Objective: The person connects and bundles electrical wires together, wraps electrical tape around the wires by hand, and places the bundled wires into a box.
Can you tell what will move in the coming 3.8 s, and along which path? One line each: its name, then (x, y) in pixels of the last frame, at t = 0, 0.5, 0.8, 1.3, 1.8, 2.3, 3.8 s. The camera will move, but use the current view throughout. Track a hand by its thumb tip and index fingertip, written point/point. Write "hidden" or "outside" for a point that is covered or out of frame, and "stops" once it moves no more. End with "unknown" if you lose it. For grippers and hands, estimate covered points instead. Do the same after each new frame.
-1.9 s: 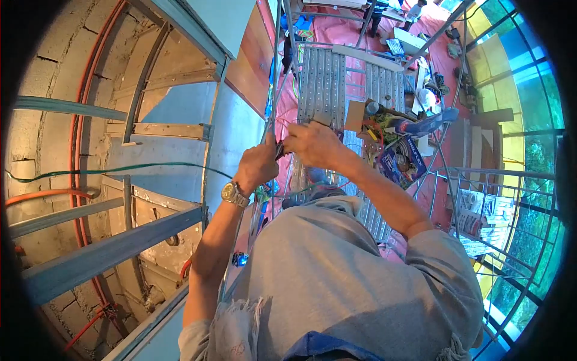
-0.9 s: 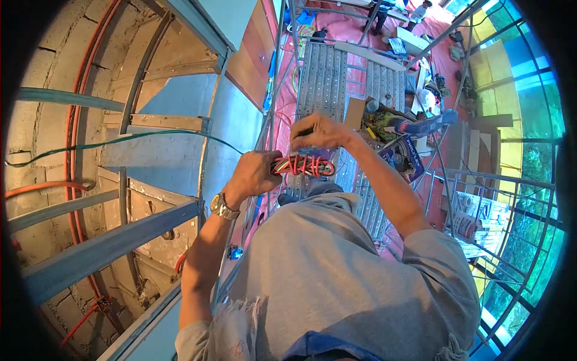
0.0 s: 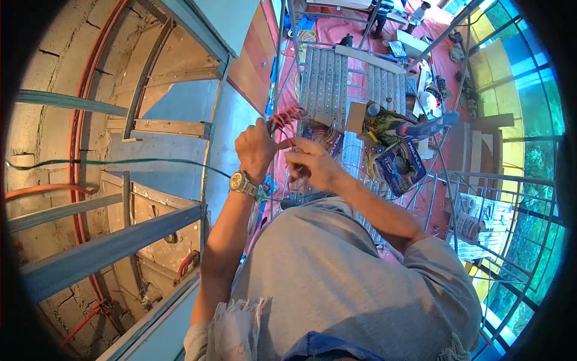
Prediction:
red multicolored wire bundle: (283, 119) (281, 139) (313, 164) (267, 135) (300, 161) (273, 148) (149, 191)
left hand: (266, 134)/(260, 131) (264, 145)/(260, 144) (290, 163)/(285, 159) (252, 149)/(248, 144) (278, 166)/(274, 158) (267, 167)/(255, 146) (180, 192)/(157, 180)
right hand: (287, 159)/(279, 154) (293, 129)/(291, 128) (293, 117)/(293, 115) (287, 172)/(289, 170) (281, 142)/(281, 140) (275, 149)/(274, 154) (371, 143)/(372, 138)

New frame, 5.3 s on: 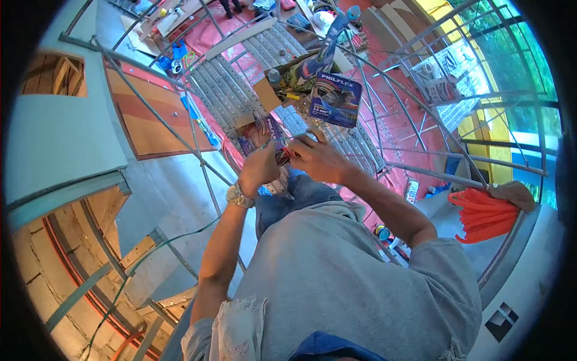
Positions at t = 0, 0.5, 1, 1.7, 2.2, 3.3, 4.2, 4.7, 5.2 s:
red multicolored wire bundle: (283, 156) (301, 156) (316, 124) (346, 148) (376, 164) (400, 184) (389, 160) (392, 194) (390, 158)
left hand: (273, 161)/(270, 147) (285, 158)/(289, 146) (301, 129)/(301, 119) (318, 135)/(320, 129) (364, 157)/(367, 150) (369, 168)/(374, 163) (375, 152)/(377, 146) (374, 177)/(376, 171) (378, 155)/(379, 149)
right hand: (302, 162)/(294, 158) (311, 160)/(310, 153) (317, 144)/(313, 139) (373, 140)/(373, 132) (352, 173)/(345, 173) (427, 184)/(430, 181) (366, 193)/(358, 190) (407, 173)/(409, 168) (373, 180)/(370, 173)

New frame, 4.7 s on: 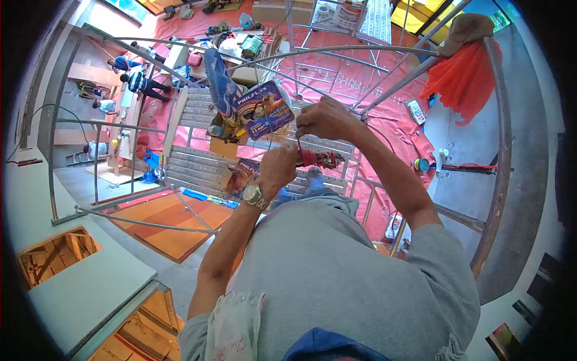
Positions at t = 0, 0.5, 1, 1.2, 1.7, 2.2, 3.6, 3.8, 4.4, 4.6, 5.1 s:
red multicolored wire bundle: (315, 159) (289, 132) (294, 159) (300, 168) (249, 141) (225, 134) (281, 154) (284, 145) (284, 150) (293, 156) (278, 135)
left hand: (290, 158)/(288, 152) (269, 143)/(266, 138) (274, 160)/(274, 154) (276, 168)/(276, 159) (248, 157)/(238, 146) (231, 152)/(226, 140) (262, 166)/(255, 147) (265, 160)/(252, 139) (260, 156)/(258, 137) (267, 159)/(265, 143) (253, 141)/(239, 114)
right hand: (304, 133)/(305, 127) (295, 160)/(291, 156) (295, 147)/(289, 144) (286, 137)/(286, 136) (267, 161)/(265, 161) (294, 166)/(287, 163) (249, 112)/(246, 105) (265, 125)/(262, 123) (276, 133)/(273, 129) (279, 141)/(278, 137) (274, 120)/(278, 119)

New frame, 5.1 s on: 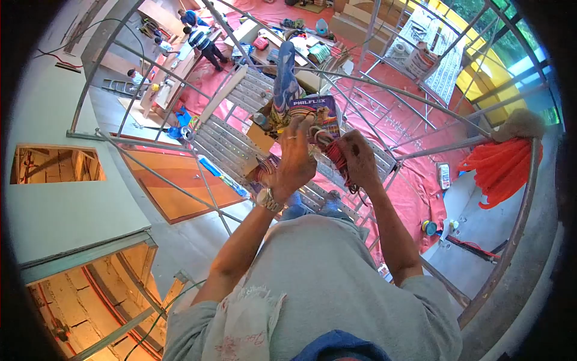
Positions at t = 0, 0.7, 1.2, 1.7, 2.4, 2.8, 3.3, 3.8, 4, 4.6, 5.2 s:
red multicolored wire bundle: (336, 156) (295, 147) (299, 162) (319, 182) (301, 166) (303, 176) (295, 188) (288, 183) (289, 182) (289, 182) (295, 190)
left hand: (311, 150)/(313, 122) (310, 148)/(293, 135) (314, 165)/(305, 147) (322, 192)/(303, 168) (312, 175)/(298, 164) (316, 183)/(305, 168) (300, 172)/(303, 168) (283, 166)/(298, 170) (287, 164)/(296, 159) (295, 169)/(296, 158) (305, 182)/(303, 171)
right hand: (340, 141)/(342, 141) (311, 158)/(308, 151) (329, 173)/(325, 178) (315, 164)/(323, 159) (311, 175)/(309, 170) (329, 159)/(329, 155) (322, 148)/(316, 144) (317, 160)/(311, 162) (314, 171)/(313, 177) (312, 180)/(314, 183) (312, 177)/(311, 177)

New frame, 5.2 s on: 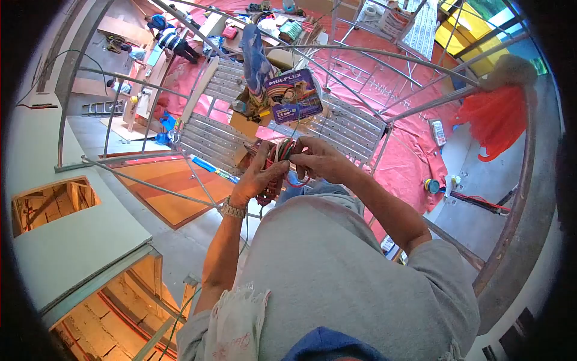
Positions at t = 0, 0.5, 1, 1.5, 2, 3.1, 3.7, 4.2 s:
red multicolored wire bundle: (275, 171) (271, 161) (279, 156) (282, 155) (287, 156) (282, 152) (286, 152) (279, 145)
left hand: (284, 161)/(281, 150) (284, 152)/(276, 143) (290, 162)/(280, 145) (293, 166)/(280, 146) (294, 169)/(278, 146) (292, 161)/(273, 142) (296, 163)/(279, 144) (290, 152)/(270, 138)
right hand: (290, 155)/(290, 155) (309, 155)/(296, 163) (300, 178)/(301, 184) (304, 174)/(308, 181) (299, 172)/(304, 177) (302, 164)/(300, 168) (298, 157)/(294, 159) (293, 143)/(289, 135)

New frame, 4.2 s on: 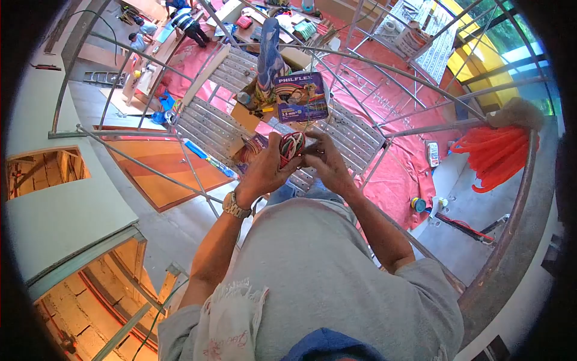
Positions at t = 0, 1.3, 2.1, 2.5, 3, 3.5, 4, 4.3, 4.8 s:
red multicolored wire bundle: (290, 149) (302, 157) (280, 163) (261, 146) (271, 109) (309, 48) (322, 46) (306, 36) (300, 41)
left hand: (301, 158)/(282, 140) (312, 164)/(295, 148) (284, 145)/(275, 140) (253, 128)/(255, 128) (255, 118)/(257, 119) (263, 55)/(259, 55) (253, 57)/(251, 62) (254, 56)/(252, 53) (255, 60)/(253, 56)
right hand: (306, 150)/(302, 141) (328, 125)/(319, 129) (290, 163)/(287, 164) (256, 159)/(266, 132) (271, 111)/(271, 110) (308, 46)/(307, 51) (321, 44)/(322, 48) (307, 37)/(308, 38) (300, 41)/(302, 41)

